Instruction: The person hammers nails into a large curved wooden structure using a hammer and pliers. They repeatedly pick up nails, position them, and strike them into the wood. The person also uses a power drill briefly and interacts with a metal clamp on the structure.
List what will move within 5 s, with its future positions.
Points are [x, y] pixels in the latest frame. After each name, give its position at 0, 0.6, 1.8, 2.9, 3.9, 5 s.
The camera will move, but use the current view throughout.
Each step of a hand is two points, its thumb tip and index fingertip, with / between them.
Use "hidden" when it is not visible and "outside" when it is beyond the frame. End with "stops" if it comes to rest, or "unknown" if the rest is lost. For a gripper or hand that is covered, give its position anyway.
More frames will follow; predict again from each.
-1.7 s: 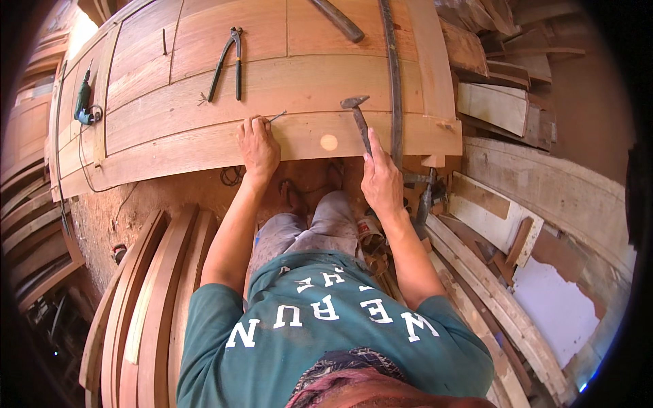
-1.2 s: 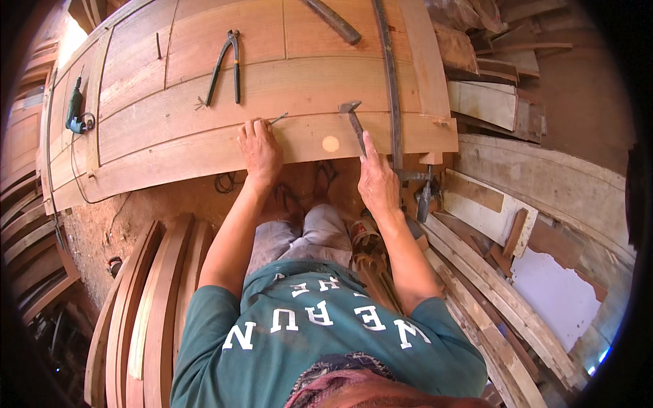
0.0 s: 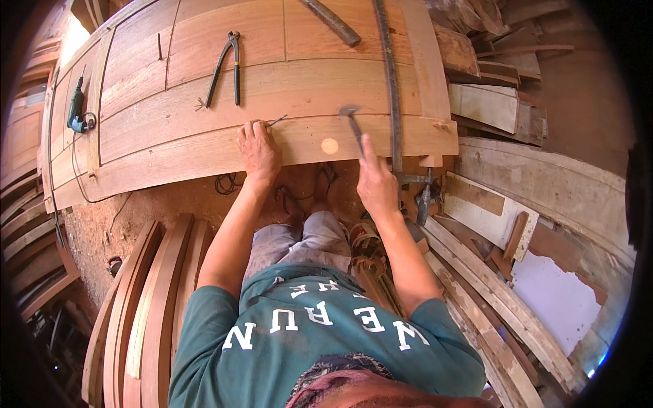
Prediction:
small hammer with dark handle: [358, 136] [356, 138] [404, 120] [391, 115] [379, 122] [378, 114]
long metal nail punch: [276, 121] [275, 120] [332, 147] [333, 136] stops
left hand: [268, 130]/[266, 126] [268, 129]/[266, 126] [324, 159]/[322, 155] [336, 147]/[332, 148] stops
right hand: [362, 163]/[368, 135] [361, 162]/[366, 136] [408, 140]/[410, 116] [401, 133]/[396, 109] [391, 139]/[383, 113] [389, 132]/[383, 104]

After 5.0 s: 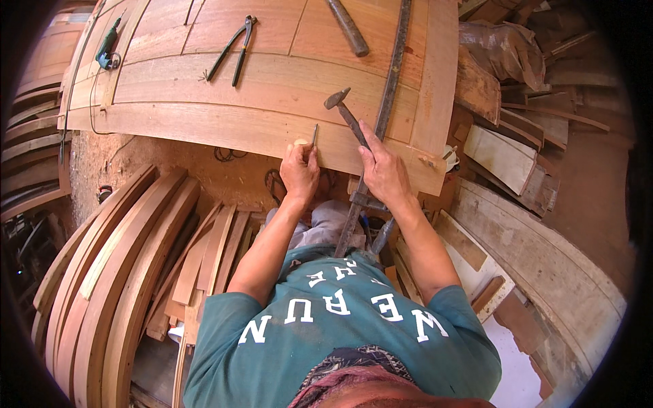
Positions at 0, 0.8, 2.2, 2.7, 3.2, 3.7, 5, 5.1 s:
small hammer with dark handle: [356, 129] [342, 135] [358, 165] [357, 172] [343, 158] [381, 35] outside outside
long metal nail punch: [314, 138] [316, 136] [274, 128] [317, 140] [323, 142] [288, 28] [291, 18] [292, 19]
left hand: [315, 148]/[309, 148] [315, 142]/[311, 144] [265, 134]/[265, 131] [310, 150]/[307, 147] [317, 152]/[312, 154] [285, 36]/[284, 39] [285, 25]/[282, 23] [285, 26]/[282, 23]
right hand: [362, 150]/[364, 120] [355, 159]/[352, 130] [353, 179]/[363, 173] [349, 186]/[361, 180] [338, 174]/[353, 164] [376, 51]/[390, 39] outside outside

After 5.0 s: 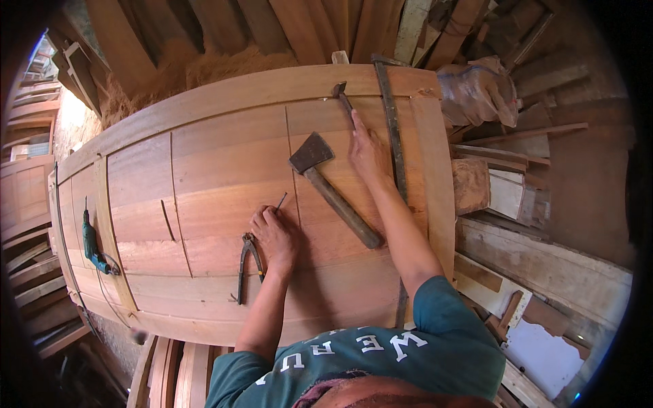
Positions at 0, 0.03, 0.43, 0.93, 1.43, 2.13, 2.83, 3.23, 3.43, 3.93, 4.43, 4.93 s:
small hammer with dark handle: [352, 116] [353, 116] [351, 117] [354, 112] [392, 124] [390, 121] [358, 104] [377, 104] [373, 110] [362, 106] [332, 142] [185, 140]
long metal nail punch: [281, 202] [282, 202] [281, 203] [281, 203] [334, 112] [332, 107] [333, 108] [331, 106] [333, 108] [332, 107] [197, 163] [146, 184]
left hand: [279, 215]/[275, 211] [279, 216]/[275, 212] [279, 217]/[275, 213] [278, 216]/[275, 212] [331, 124]/[327, 124] [334, 118]/[330, 119] [333, 118]/[330, 120] [332, 117]/[328, 118] [333, 118]/[330, 119] [330, 112]/[326, 115] [202, 171]/[202, 170] [147, 193]/[147, 191]
right hand: [355, 135]/[359, 111] [356, 134]/[359, 111] [358, 136]/[357, 113] [361, 136]/[358, 112] [394, 146]/[398, 124] [395, 140]/[396, 118] [368, 128]/[367, 103] [382, 127]/[384, 101] [378, 131]/[381, 106] [370, 132]/[368, 106] [337, 165]/[338, 146] [197, 154]/[185, 135]

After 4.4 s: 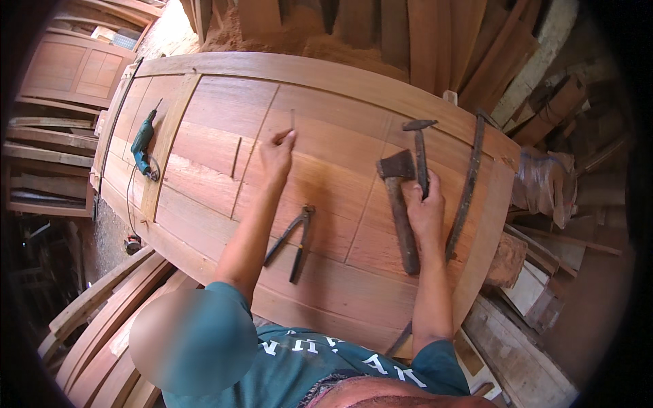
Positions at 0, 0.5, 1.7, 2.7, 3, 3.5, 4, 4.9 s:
small hammer with dark handle: [421, 163] [292, 97] [282, 65] [278, 54] [276, 66] [280, 59] [284, 79] [281, 89]
long metal nail punch: [292, 121] [229, 116] stops
left hand: [294, 130]/[293, 130] [226, 124]/[226, 124] [228, 127]/[228, 128] stops
right hand: [417, 184]/[425, 169] [297, 114]/[294, 92] [287, 75]/[284, 59] [285, 59]/[280, 52] [282, 63]/[278, 57] [285, 66]/[282, 55] [290, 98]/[288, 78] [290, 102]/[288, 83]

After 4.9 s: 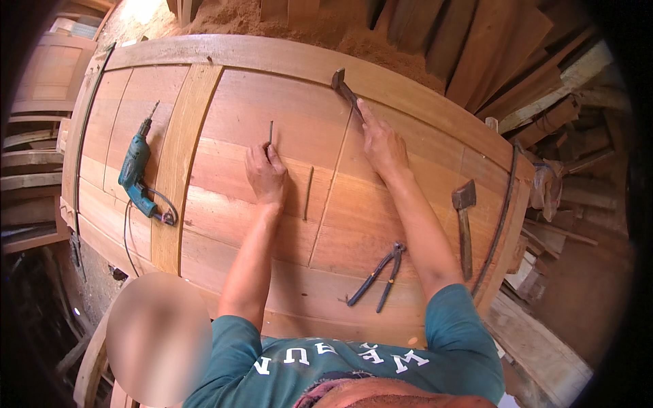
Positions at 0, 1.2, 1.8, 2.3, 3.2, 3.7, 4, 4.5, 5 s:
small hammer with dark handle: [355, 104] [390, 128] [387, 125] [366, 99] [377, 103] [397, 249] [410, 264] [419, 301] [416, 301]
long metal nail punch: [270, 134] [324, 98] [330, 96] [331, 97] [331, 99] [202, 187] [236, 270] [267, 288] [267, 288]
left hand: [270, 148]/[267, 147] [321, 109]/[319, 107] [324, 109]/[323, 107] [323, 108]/[322, 107] [325, 104]/[323, 105] [208, 198]/[210, 192] [234, 272]/[231, 266] [322, 282]/[331, 273] [323, 280]/[326, 277]
right hand: [368, 124]/[364, 98] [392, 149]/[396, 123] [388, 146]/[392, 120] [371, 125]/[374, 98] [385, 131]/[388, 106] [397, 265]/[404, 249] [407, 279]/[417, 266] [390, 294]/[396, 280] [362, 287]/[356, 277]

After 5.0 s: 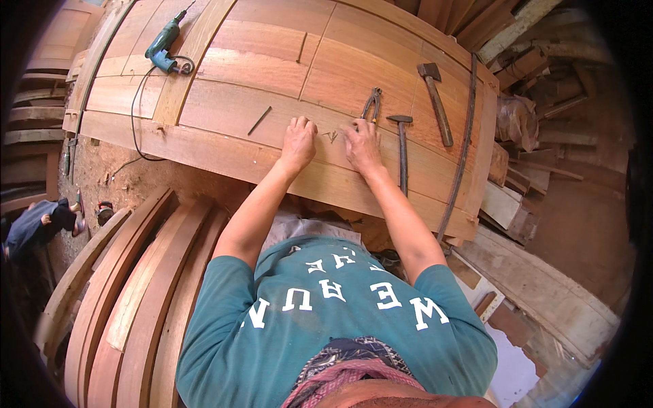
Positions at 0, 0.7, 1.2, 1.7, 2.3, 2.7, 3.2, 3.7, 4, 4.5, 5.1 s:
small hammer with dark handle: [403, 153] [403, 153] [403, 153] [403, 150] [373, 129] [330, 110] [217, 98] [201, 82] [188, 66] [187, 50] [187, 94]
pincer pliers: [370, 110] [370, 110] [370, 110] [370, 110] [359, 129] [310, 119] [200, 112] [179, 103] hidden hidden hidden
bunch of small nails: [332, 136] [328, 136] [297, 148] [275, 179] [226, 211] [176, 218] [117, 194] [123, 105] [128, 83] stops
teal power drill: [163, 43] [163, 43] [163, 43] [163, 43] [163, 43] [163, 43] [163, 43] [163, 43] [163, 43] [175, 32] [186, 15]
left hand: [312, 134]/[315, 131] [306, 133]/[305, 134] [291, 147]/[300, 140] [277, 168]/[281, 159] [230, 196]/[234, 187] [182, 205]/[184, 198] [124, 179]/[126, 173] [132, 106]/[136, 97] [125, 102]/[127, 88] [124, 103]/[123, 100] [129, 96]/[128, 96]
right hand: [349, 139]/[343, 129] [337, 135]/[337, 131] [308, 149]/[305, 145] [392, 147]/[404, 137] [360, 113]/[379, 116] [323, 106]/[333, 103] [223, 105]/[235, 98] [207, 86]/[216, 85] [193, 72]/[202, 68] [195, 58]/[200, 49] [188, 96]/[196, 101]

